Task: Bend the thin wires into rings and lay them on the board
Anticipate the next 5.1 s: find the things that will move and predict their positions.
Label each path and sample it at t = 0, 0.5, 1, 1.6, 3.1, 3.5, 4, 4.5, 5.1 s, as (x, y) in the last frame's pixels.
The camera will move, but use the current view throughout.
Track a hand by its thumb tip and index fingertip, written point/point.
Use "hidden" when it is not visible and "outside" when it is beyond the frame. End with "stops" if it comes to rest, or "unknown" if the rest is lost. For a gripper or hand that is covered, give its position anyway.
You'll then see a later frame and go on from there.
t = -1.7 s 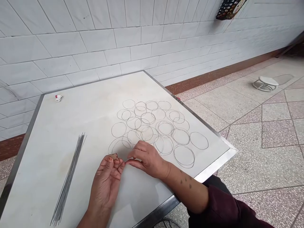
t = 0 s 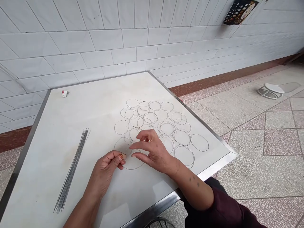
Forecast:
thin wire ring: (133, 158) (138, 163) (138, 165) (137, 168) (137, 171) (138, 168) stops
left hand: (123, 154)/(125, 160) (130, 161)/(131, 168) (130, 162)/(131, 155) (129, 160)/(130, 149) (129, 159)/(128, 149) (130, 158)/(128, 149) (131, 159)/(129, 150) stops
right hand: (132, 155)/(130, 149) (131, 161)/(129, 159) (132, 160)/(129, 160) (132, 161)/(132, 162) stops

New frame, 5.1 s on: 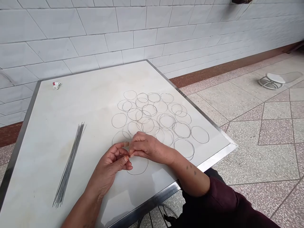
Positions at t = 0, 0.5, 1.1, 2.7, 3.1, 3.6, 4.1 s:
thin wire ring: (137, 163) (137, 164) (137, 165) (138, 165) (129, 150) (130, 146) (132, 146)
left hand: (129, 154)/(129, 145) (131, 157)/(130, 148) (131, 159)/(132, 150) (130, 160)/(131, 148) (120, 151)/(115, 137) (120, 151)/(115, 138) (122, 149)/(118, 137)
right hand: (130, 156)/(130, 156) (131, 162)/(131, 160) (132, 161)/(131, 162) (130, 158)/(127, 159) (132, 183)/(125, 131) (129, 174)/(127, 132) (131, 168)/(128, 132)

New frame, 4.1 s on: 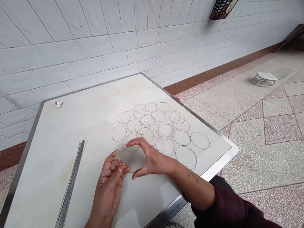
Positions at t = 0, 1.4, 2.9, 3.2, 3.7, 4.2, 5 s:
thin wire ring: (133, 160) (132, 161) (123, 156) (123, 155) stops
left hand: (123, 164)/(118, 151) (125, 167)/(124, 162) (120, 164)/(118, 162) (120, 166)/(118, 165) (121, 167)/(118, 166) (118, 165)/(115, 163) (115, 162)/(114, 160)
right hand: (133, 184)/(128, 146) (131, 185)/(129, 143) (129, 166)/(132, 165) (130, 163)/(130, 164) (128, 166)/(127, 166) (127, 162)/(128, 164) (128, 161)/(130, 163)

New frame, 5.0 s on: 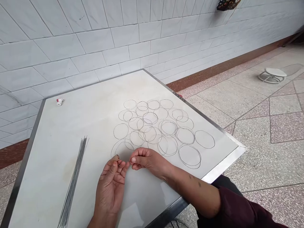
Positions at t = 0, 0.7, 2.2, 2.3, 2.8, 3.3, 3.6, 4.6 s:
thin wire ring: (123, 153) (125, 154) (135, 173) (135, 172) (135, 176) (138, 168) (137, 169) (137, 170)
left hand: (117, 161)/(116, 158) (121, 161)/(119, 153) (128, 166)/(132, 162) (128, 166)/(132, 162) (131, 165)/(133, 161) (124, 162)/(132, 157) (127, 163)/(132, 161) (133, 164)/(134, 174)
right hand: (130, 160)/(132, 162) (132, 158)/(133, 159) (135, 160)/(135, 161) (135, 160)/(135, 162) (135, 161)/(134, 163) (139, 152)/(138, 152) (137, 156)/(135, 157) (135, 166)/(135, 166)

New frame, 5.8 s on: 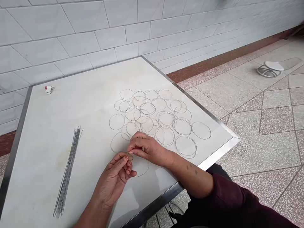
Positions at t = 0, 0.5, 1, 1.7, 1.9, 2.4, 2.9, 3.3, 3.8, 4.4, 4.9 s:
thin wire ring: (137, 164) (137, 164) (131, 157) (130, 153) (130, 153) (129, 150) (129, 149) (127, 149) (126, 148) (124, 145) (124, 149)
left hand: (129, 157)/(129, 159) (131, 158)/(127, 164) (124, 153)/(122, 153) (123, 156)/(120, 157) (124, 156)/(121, 158) (120, 155)/(117, 155) (120, 154)/(118, 156) (115, 152)/(113, 154) stops
right hand: (130, 153)/(128, 153) (131, 152)/(129, 155) (127, 179)/(124, 138) (126, 172)/(123, 141) (126, 173)/(123, 141) (127, 172)/(126, 134) (128, 170)/(126, 134) (127, 160)/(130, 156) (127, 156)/(128, 158) (130, 148)/(127, 145) (129, 154)/(127, 132)

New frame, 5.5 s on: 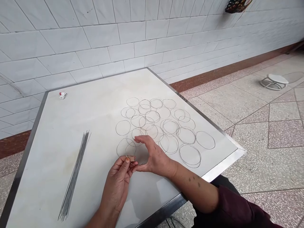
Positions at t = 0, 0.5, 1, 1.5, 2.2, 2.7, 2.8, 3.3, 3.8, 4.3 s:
thin wire ring: (137, 154) (138, 155) (137, 156) (138, 156) (137, 155) (137, 154) (137, 154) (146, 158) stops
left hand: (130, 158)/(132, 159) (129, 160)/(130, 159) (128, 159)/(130, 161) (130, 161)/(130, 159) (129, 159)/(129, 159) (126, 157)/(131, 154) (124, 156)/(128, 152) (118, 156)/(119, 153) (130, 159)/(131, 155) (128, 158)/(130, 155)
right hand: (132, 172)/(134, 140) (134, 173)/(136, 139) (133, 175)/(134, 139) (135, 177)/(134, 141) (134, 171)/(134, 142) (134, 169)/(136, 141) (135, 169)/(136, 140) (142, 174)/(142, 147) (142, 173)/(144, 144) (142, 173)/(145, 144)

